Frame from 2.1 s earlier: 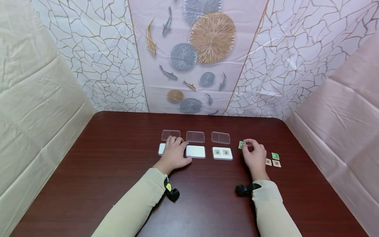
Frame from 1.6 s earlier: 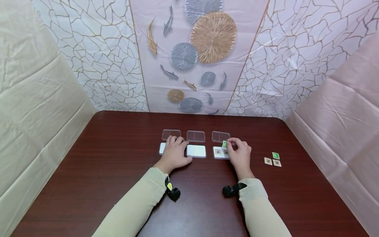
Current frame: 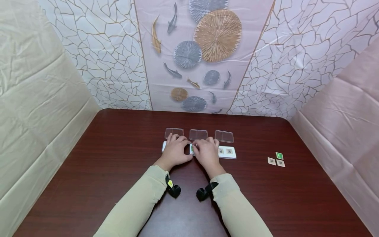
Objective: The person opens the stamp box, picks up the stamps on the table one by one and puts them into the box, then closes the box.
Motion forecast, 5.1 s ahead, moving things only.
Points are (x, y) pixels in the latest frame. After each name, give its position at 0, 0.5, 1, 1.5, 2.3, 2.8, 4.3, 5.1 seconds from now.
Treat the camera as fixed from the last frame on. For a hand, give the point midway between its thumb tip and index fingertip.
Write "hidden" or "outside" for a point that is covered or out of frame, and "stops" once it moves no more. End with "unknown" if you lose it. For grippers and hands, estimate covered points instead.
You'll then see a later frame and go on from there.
green stamp: (280, 156) (280, 156) (280, 156) (279, 155) (278, 154) (279, 155) (248, 147) (223, 146)
right hand: (197, 144) (196, 145) (216, 137) (265, 142) (283, 154) (284, 154) (253, 143) (228, 143)

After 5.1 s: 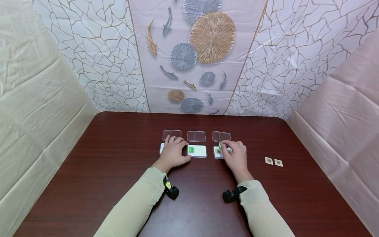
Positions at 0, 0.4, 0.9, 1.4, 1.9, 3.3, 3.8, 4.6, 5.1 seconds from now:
green stamp: (220, 147) (209, 147) (202, 150) stops
beige stamp: (269, 161) (269, 161) (269, 161) (269, 161) (269, 161) hidden hidden (267, 159) (261, 153)
right hand: (225, 143) (213, 144) (205, 146) (204, 146) (205, 144) (263, 150) (270, 156) (270, 156) (264, 151)

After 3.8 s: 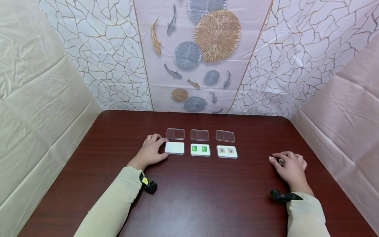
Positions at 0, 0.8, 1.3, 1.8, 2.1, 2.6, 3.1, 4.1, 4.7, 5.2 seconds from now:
beige stamp: hidden (272, 158) (265, 152) (248, 147) (236, 144) (213, 143) (190, 143) (170, 146) hidden hidden
right hand: (274, 156) (274, 156) (268, 151) (251, 144) (240, 143) (216, 141) (194, 140) (174, 142) stops

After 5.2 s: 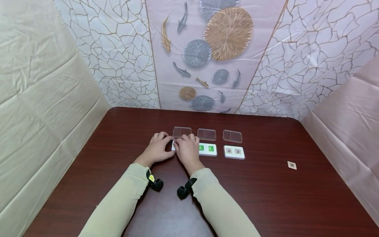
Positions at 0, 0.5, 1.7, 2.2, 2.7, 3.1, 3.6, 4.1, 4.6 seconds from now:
beige stamp: (292, 165) (292, 165) (292, 165) (295, 167) (295, 166) (291, 164) (273, 153) (238, 145) (207, 143)
right hand: (179, 141) (178, 141) (272, 149) (295, 164) (294, 163) (296, 162) (279, 150) (243, 142) (212, 141)

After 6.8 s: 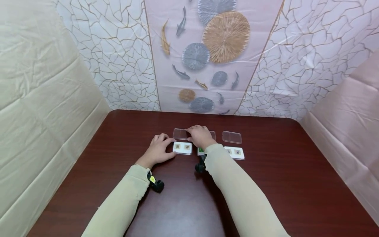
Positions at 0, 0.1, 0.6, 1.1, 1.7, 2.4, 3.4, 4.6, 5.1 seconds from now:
clear plastic lid: (182, 134) (182, 134) (183, 137) (183, 142) (183, 147) (183, 148) (186, 148) stops
clear plastic lid: (212, 135) (212, 135) (212, 135) (212, 135) (212, 135) (212, 135) (206, 135) (207, 141) (208, 148)
left hand: (180, 146) (180, 146) (180, 142) (180, 143) (180, 146) (180, 146) (180, 145) (201, 145) (203, 146)
right hand: (190, 135) (191, 135) (192, 137) (191, 142) (192, 146) (192, 148) (204, 133) (216, 142) (215, 147)

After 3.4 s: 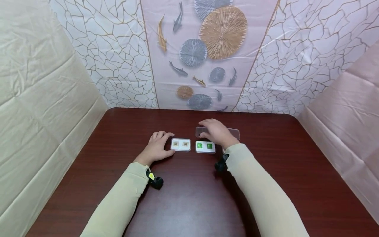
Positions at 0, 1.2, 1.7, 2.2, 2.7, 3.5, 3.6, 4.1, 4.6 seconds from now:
clear plastic lid: (204, 132) (205, 138) (206, 145) stops
left hand: (179, 142) (199, 142) (201, 143) (202, 146) (203, 147) (204, 145) (204, 144) (216, 147) unknown
right hand: (203, 130) (214, 139) (214, 144) (214, 147) (214, 149) (234, 132) (236, 133) (238, 135) unknown

